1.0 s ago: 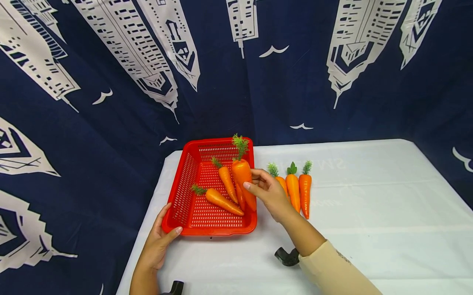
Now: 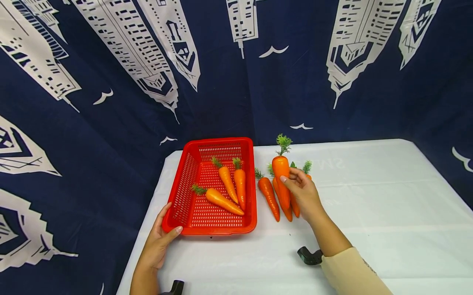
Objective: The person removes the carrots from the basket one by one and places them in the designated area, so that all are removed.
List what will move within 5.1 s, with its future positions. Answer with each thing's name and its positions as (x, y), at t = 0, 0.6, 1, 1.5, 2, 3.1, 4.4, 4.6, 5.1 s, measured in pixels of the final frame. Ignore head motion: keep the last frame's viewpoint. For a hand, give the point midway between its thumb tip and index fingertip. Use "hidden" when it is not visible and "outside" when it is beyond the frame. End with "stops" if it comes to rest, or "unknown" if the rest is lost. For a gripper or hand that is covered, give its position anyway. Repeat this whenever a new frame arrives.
thick orange toy carrot: (282, 180) (305, 184) (310, 185) (313, 190) (315, 192) (318, 194) stops
right hand: (287, 173) (310, 175) (317, 177) (320, 182) (321, 186) (329, 187) (308, 176) (300, 177) (285, 180)

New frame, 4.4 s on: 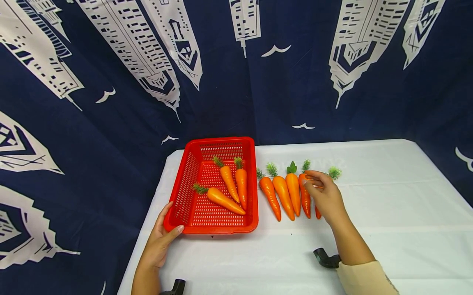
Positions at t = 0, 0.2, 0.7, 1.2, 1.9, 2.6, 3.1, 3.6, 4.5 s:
right hand: (310, 175) (302, 177) (287, 179) (270, 184) (255, 189) (241, 194) (232, 194) (224, 191) (217, 192)

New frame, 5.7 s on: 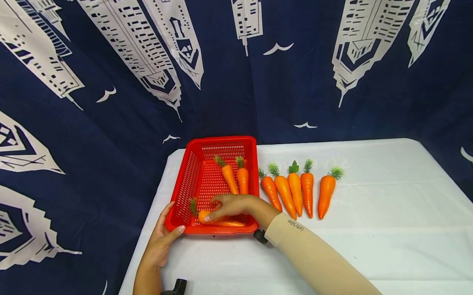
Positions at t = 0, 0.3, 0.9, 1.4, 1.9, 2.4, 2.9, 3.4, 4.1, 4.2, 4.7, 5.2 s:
yellow-orange toy carrot: (216, 220) (215, 221) (214, 219) (214, 218) (212, 204) (217, 193) (227, 182) (238, 176) (259, 172) (264, 172) (284, 177) (298, 184)
right hand: (213, 211) (212, 218) (211, 221) (210, 219) (209, 200) (215, 185) (226, 171) (239, 164) (261, 161) (265, 160) (287, 163) (302, 168)

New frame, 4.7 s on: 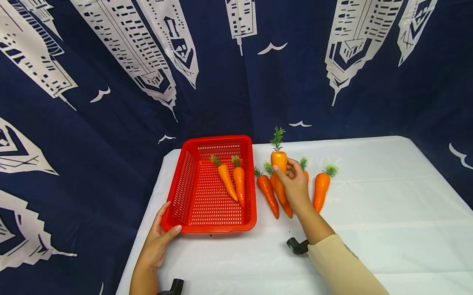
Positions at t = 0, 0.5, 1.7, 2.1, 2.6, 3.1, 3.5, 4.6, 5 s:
yellow-orange toy carrot: (279, 175) (294, 182) (329, 191) (332, 192) (325, 190) (324, 190) (322, 190) (326, 192) (331, 192)
right hand: (283, 162) (297, 166) (336, 175) (340, 180) (335, 182) (334, 182) (332, 184) (335, 175) (326, 173)

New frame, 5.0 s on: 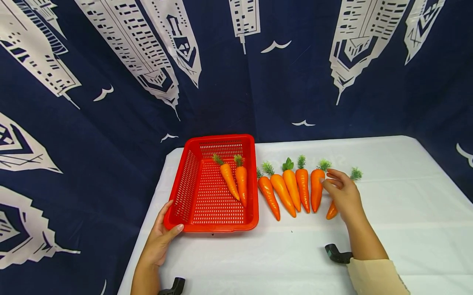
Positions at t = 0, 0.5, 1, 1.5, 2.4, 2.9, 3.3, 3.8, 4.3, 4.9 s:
right hand: (330, 173) (313, 170) (302, 169) (286, 170) (261, 176) (248, 181) (241, 181) (235, 179) (230, 177) (227, 175)

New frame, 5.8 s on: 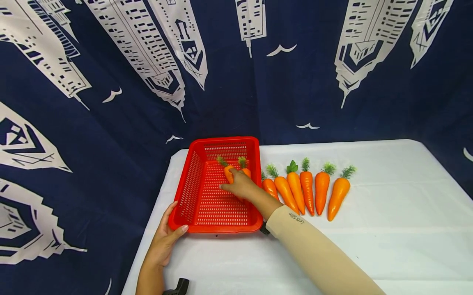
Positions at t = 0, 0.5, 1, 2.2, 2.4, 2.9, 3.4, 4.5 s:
slender orange toy carrot: (231, 177) (225, 182) (218, 189) (215, 196) (215, 194) (209, 193) (206, 189) (221, 162)
right hand: (231, 176) (228, 182) (223, 193) (223, 209) (221, 207) (216, 201) (216, 192) (230, 169)

